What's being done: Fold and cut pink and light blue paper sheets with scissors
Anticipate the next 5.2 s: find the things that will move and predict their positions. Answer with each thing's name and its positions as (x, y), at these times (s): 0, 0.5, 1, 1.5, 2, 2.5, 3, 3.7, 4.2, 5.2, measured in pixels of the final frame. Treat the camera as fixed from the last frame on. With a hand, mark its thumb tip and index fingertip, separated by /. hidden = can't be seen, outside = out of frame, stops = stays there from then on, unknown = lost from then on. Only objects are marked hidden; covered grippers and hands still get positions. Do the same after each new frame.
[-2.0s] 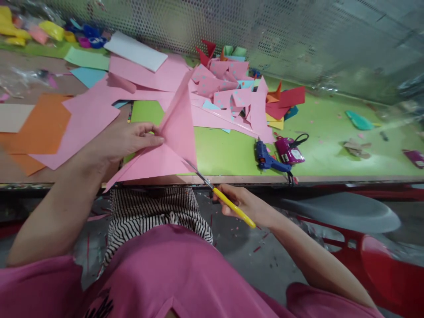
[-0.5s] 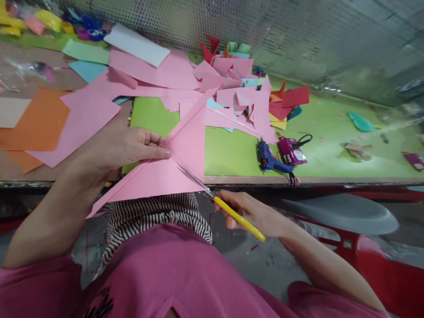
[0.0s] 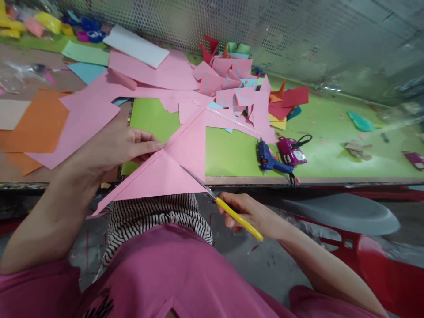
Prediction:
folded pink paper triangle: (174, 166) (177, 169) (179, 175) (181, 178) (181, 178) (179, 171) (160, 142) (163, 156) stops
scissors with yellow and red handles: (221, 203) (218, 204) (217, 203) (216, 203) (215, 203) (216, 203) (217, 139) (215, 135) stops
left hand: (169, 149)/(160, 155) (174, 158)/(163, 159) (178, 162)/(167, 162) (185, 168)/(169, 166) (181, 172)/(168, 167) (174, 152)/(167, 158) (158, 125)/(149, 129) (162, 129)/(160, 133) (161, 186)/(165, 164) (155, 172)/(159, 169)
right hand: (215, 219)/(224, 215) (212, 219)/(221, 216) (212, 220)/(219, 217) (209, 219)/(218, 216) (210, 219)/(219, 215) (211, 214)/(223, 214) (219, 144)/(221, 136) (181, 161)/(175, 161) (176, 157)/(178, 159) (177, 163)/(173, 160)

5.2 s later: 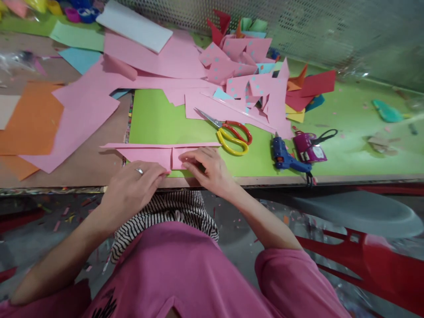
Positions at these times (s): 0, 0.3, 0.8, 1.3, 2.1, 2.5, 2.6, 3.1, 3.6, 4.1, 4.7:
left hand: (161, 175)/(165, 171) (162, 158)/(149, 137) (157, 152)/(154, 129) (160, 161)/(164, 157) (164, 161)/(168, 156) (163, 159)/(166, 158) (164, 159)/(167, 158) (166, 163)/(168, 154) (167, 163)/(173, 153) (168, 162)/(166, 156) (168, 163)/(171, 156)
right hand: (184, 164)/(179, 160) (184, 164)/(180, 162) (184, 163)/(180, 162) (184, 163)/(180, 160) (177, 167)/(177, 160) (176, 165)/(178, 156) (175, 167)/(177, 156) (176, 164)/(174, 156) (174, 165)/(171, 151) stops

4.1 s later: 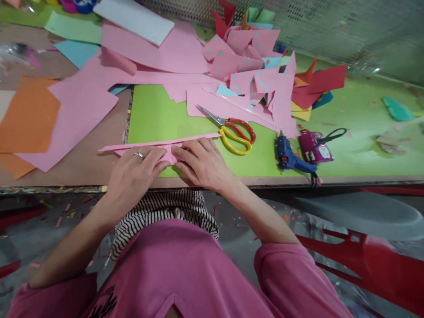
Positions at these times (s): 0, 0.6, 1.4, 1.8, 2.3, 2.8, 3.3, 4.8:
left hand: (168, 161)/(166, 155) (168, 162)/(171, 155) (160, 164)/(170, 155) (160, 164)/(169, 158) (162, 166)/(169, 157) (175, 178)/(175, 157) (178, 181)/(177, 158) (171, 189)/(163, 153)
right hand: (175, 164)/(171, 151) (177, 162)/(170, 149) (180, 159)/(176, 156) (184, 159)/(179, 156) (185, 160)/(178, 157) (181, 167)/(178, 157) (177, 174)/(178, 158) (170, 173)/(172, 160)

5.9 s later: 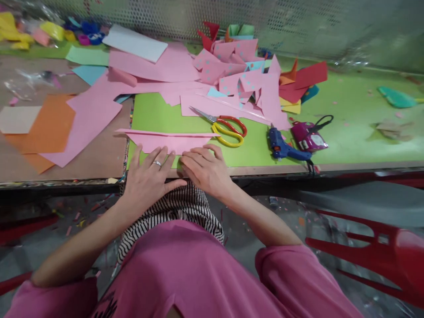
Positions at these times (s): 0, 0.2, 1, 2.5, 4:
folded pink paper triangle: (172, 143) (171, 143) (167, 138) (180, 118) (167, 152)
left hand: (186, 181)/(177, 152) (185, 182)/(178, 151) (145, 141)/(137, 126) (166, 138)/(153, 113) (167, 144)/(167, 149)
right hand: (185, 164)/(181, 160) (197, 167)/(192, 159) (178, 137)/(182, 135) (180, 129)/(181, 123) (180, 149)/(179, 148)

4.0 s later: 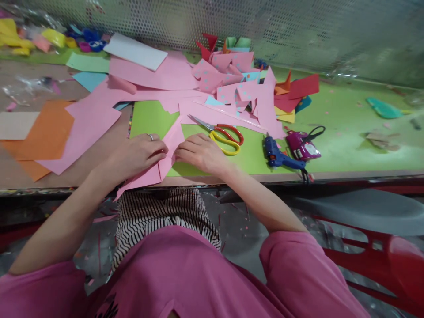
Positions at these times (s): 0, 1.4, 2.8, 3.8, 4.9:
folded pink paper triangle: (164, 159) (163, 158) (162, 158) (164, 153) (168, 151)
right hand: (177, 156)/(176, 155) (177, 150)/(179, 153) (179, 143)/(179, 146) (174, 145)/(177, 150) (178, 142)/(179, 146)

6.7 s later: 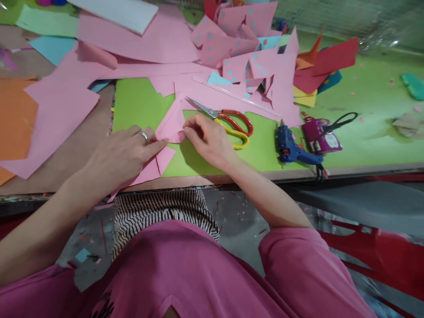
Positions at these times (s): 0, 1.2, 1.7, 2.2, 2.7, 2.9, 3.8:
left hand: (149, 147)/(167, 140) (148, 148)/(164, 143) (150, 149)/(164, 142) (148, 147)/(165, 141) (146, 147)/(163, 141) (143, 148)/(162, 140) (154, 155)/(162, 142)
right hand: (183, 131)/(184, 134) (188, 141)/(174, 139) (187, 144)/(176, 144) (196, 148)/(179, 138) (190, 148)/(176, 142) (190, 149)/(176, 142) (185, 149)/(175, 144)

